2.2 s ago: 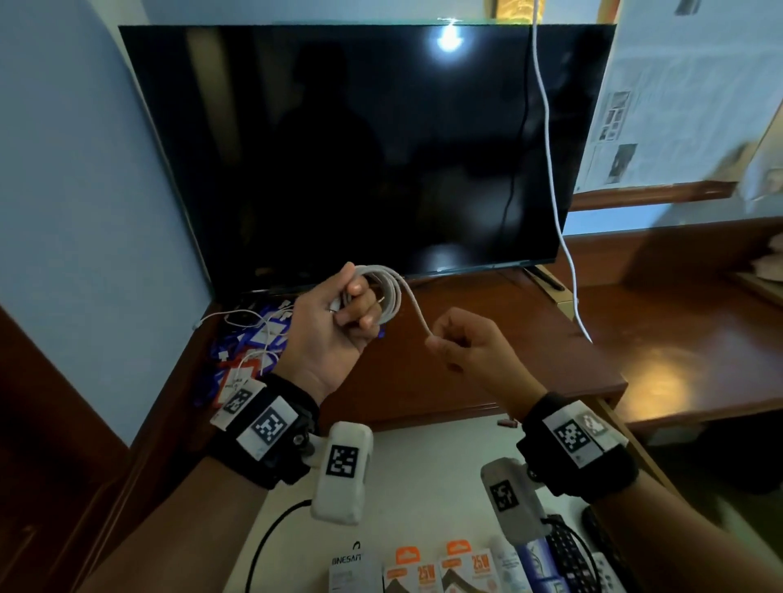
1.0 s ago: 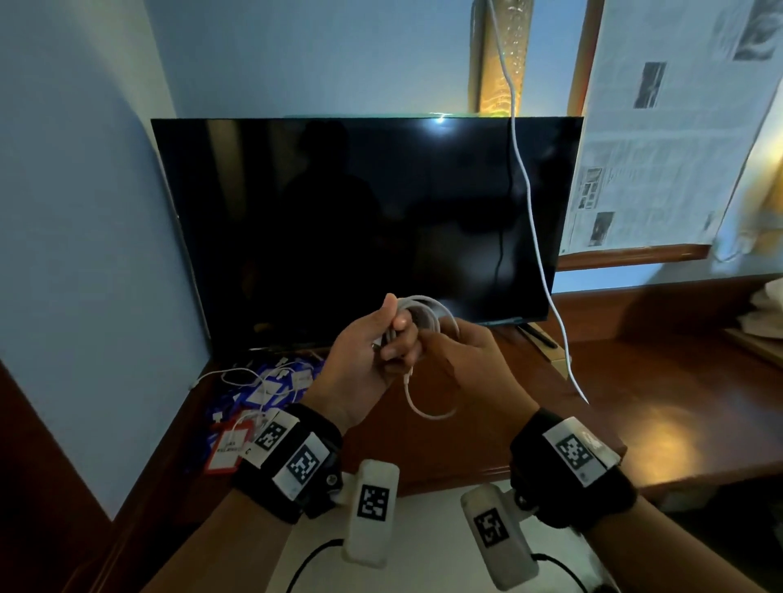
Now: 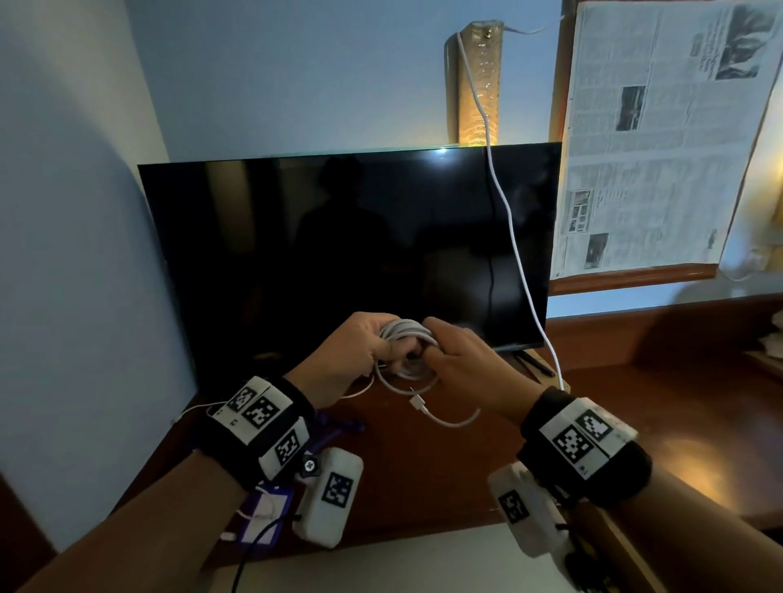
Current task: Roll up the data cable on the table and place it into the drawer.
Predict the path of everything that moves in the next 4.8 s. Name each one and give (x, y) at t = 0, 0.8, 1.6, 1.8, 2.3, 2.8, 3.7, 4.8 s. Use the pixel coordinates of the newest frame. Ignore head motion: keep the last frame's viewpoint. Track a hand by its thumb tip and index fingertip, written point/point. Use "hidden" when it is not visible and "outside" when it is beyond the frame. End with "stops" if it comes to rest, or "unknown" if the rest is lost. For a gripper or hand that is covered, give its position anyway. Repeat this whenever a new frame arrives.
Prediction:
white USB data cable: (406, 353) (441, 427) (415, 418) (410, 411) (405, 428) (401, 416) (450, 483) (435, 517)
left hand: (415, 339)/(418, 351) (443, 378)/(428, 422) (416, 380)/(412, 415) (412, 365)/(392, 403) (409, 396)/(405, 426) (371, 384)/(385, 403) (430, 458)/(441, 459) (411, 486)/(423, 491)
right hand: (418, 344)/(417, 352) (452, 380)/(458, 384) (434, 378)/(442, 376) (408, 402)/(397, 395) (400, 406)/(410, 420) (433, 417)/(435, 419) (468, 485)/(458, 477) (445, 542)/(440, 530)

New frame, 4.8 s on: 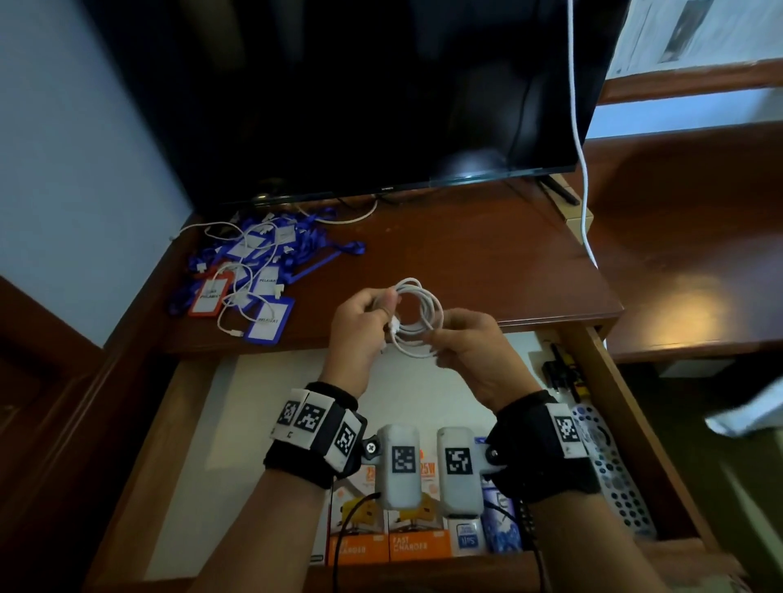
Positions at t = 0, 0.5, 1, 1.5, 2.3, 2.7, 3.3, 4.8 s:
white USB data cable: (415, 318) (343, 324) (227, 300) (160, 306) (130, 323) (126, 331) (136, 337) (263, 328)
left hand: (393, 289)/(405, 295) (358, 326)/(362, 328) (307, 314)/(316, 321) (273, 315)/(282, 326) (262, 326)/(271, 334) (267, 331)/(275, 351) (279, 346)/(288, 342) (314, 331)/(318, 340)
right hand: (423, 338)/(420, 329) (407, 352)/(415, 363) (335, 345)/(338, 347) (285, 338)/(287, 317) (263, 354)/(274, 326) (270, 369)/(275, 326) (251, 348)/(276, 333) (339, 335)/(332, 338)

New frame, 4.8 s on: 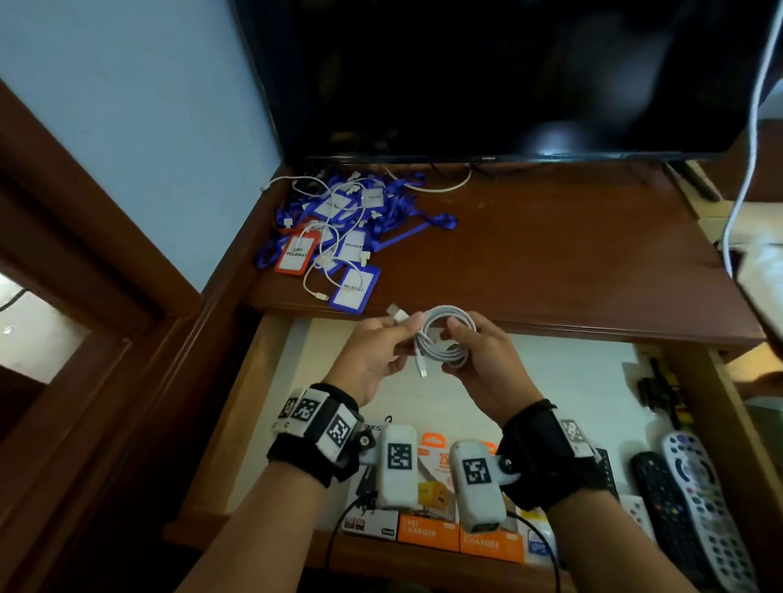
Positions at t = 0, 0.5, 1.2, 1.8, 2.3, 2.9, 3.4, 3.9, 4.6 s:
white USB data cable: (444, 335) (381, 348) (272, 469) (265, 483) (260, 482) (253, 481) stops
white USB data cable: (324, 232) (324, 232) (320, 242) (304, 260) (301, 284) (406, 233) (505, 278) (511, 276) (500, 334)
left hand: (424, 316)/(425, 325) (380, 340)/(370, 341) (262, 451)/(260, 442) (255, 449)/(253, 453) (280, 371)/(269, 355) (358, 307)/(378, 247) (327, 254)/(337, 237) (300, 198)/(308, 213) (434, 313)/(450, 335)
right hand: (448, 323)/(437, 325) (398, 322)/(390, 334) (333, 280)/(335, 271) (296, 253)/(297, 261) (324, 278)/(316, 276) (408, 271)/(403, 282) (547, 294)/(537, 313) (571, 305)/(580, 279) (499, 365)/(504, 363)

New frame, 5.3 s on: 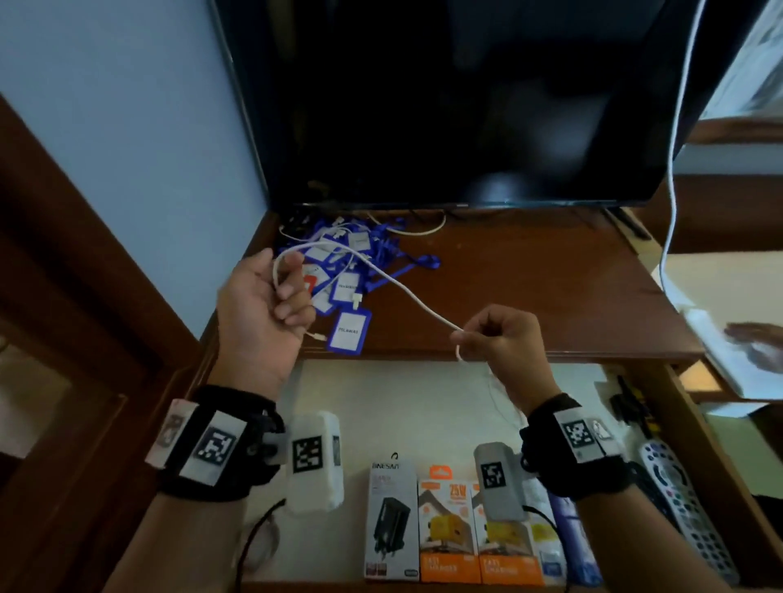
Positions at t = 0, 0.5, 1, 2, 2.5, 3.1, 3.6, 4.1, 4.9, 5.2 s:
white USB data cable: (410, 296) (291, 227) (246, 193) (294, 160) (363, 113) (431, 196) (435, 209) (372, 163) (424, 199) (436, 202)
left hand: (277, 255)/(300, 262) (275, 190)/(295, 213) (219, 150)/(230, 194) (254, 116)/(231, 146) (325, 50)/(343, 85) (445, 150)/(442, 203) (450, 136)/(422, 184) (340, 116)/(342, 138) (427, 156)/(439, 194) (436, 152)/(438, 189)
right hand: (451, 338)/(468, 342) (315, 231)/(316, 238) (278, 165)/(275, 179) (401, 214)/(406, 217) (398, 233)/(404, 241) (436, 176)/(449, 173) (443, 163)/(434, 193) (473, 212)/(488, 214) (446, 173)/(447, 191) (455, 173)/(459, 181)

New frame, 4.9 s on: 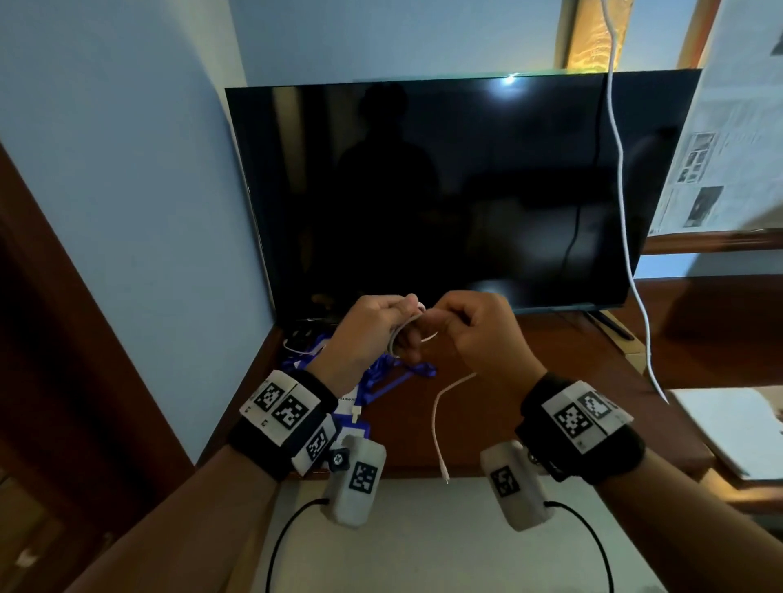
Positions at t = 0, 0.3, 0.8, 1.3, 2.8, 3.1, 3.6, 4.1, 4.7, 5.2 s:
white USB data cable: (410, 333) (420, 336) (375, 303) (407, 315) (418, 369) (417, 395) (424, 369) (433, 376) (445, 410) (447, 470)
left hand: (410, 298)/(422, 329) (417, 296)/(420, 327) (345, 276)/(357, 291) (404, 302)/(417, 324) (418, 360)/(422, 338) (417, 381)/(425, 372) (413, 353)/(421, 344) (428, 357)/(429, 339) (436, 389)/(435, 374) (438, 457)/(430, 438)
right hand: (426, 311)/(429, 326) (434, 311)/(438, 318) (445, 342)/(449, 344) (406, 350)/(405, 361) (431, 356)/(432, 354) (447, 359)/(446, 361) (444, 338)/(428, 355) (442, 368)/(433, 369) (441, 413)/(440, 400) (459, 463)/(473, 479)

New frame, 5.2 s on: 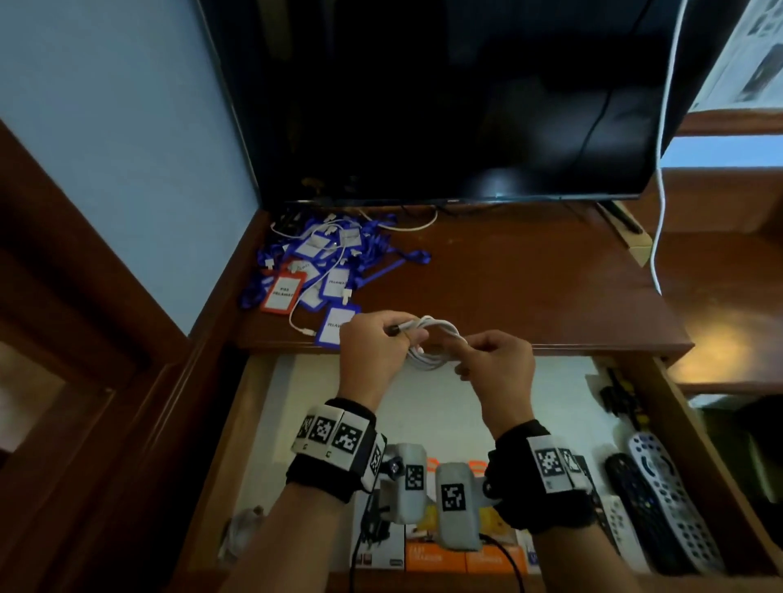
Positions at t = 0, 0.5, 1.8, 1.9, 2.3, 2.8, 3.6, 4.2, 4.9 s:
white USB data cable: (431, 342) (422, 369) (420, 396) (426, 409) (442, 433) (440, 445) (355, 404) (282, 411) (275, 455)
left hand: (423, 330)/(416, 312) (411, 354)/(412, 342) (407, 392)/(392, 378) (413, 404)/(400, 390) (425, 413)/(421, 405) (439, 444)/(452, 437) (336, 401)/(333, 375) (269, 411)/(277, 403) (267, 432)/(279, 432)
right hand: (443, 336)/(456, 351) (444, 355)/(448, 374) (439, 402)/(439, 416) (439, 412)/(450, 430) (452, 446)/(442, 445) (453, 440)/(442, 461) (370, 405)/(362, 420) (295, 412)/(291, 421) (289, 325)/(297, 322)

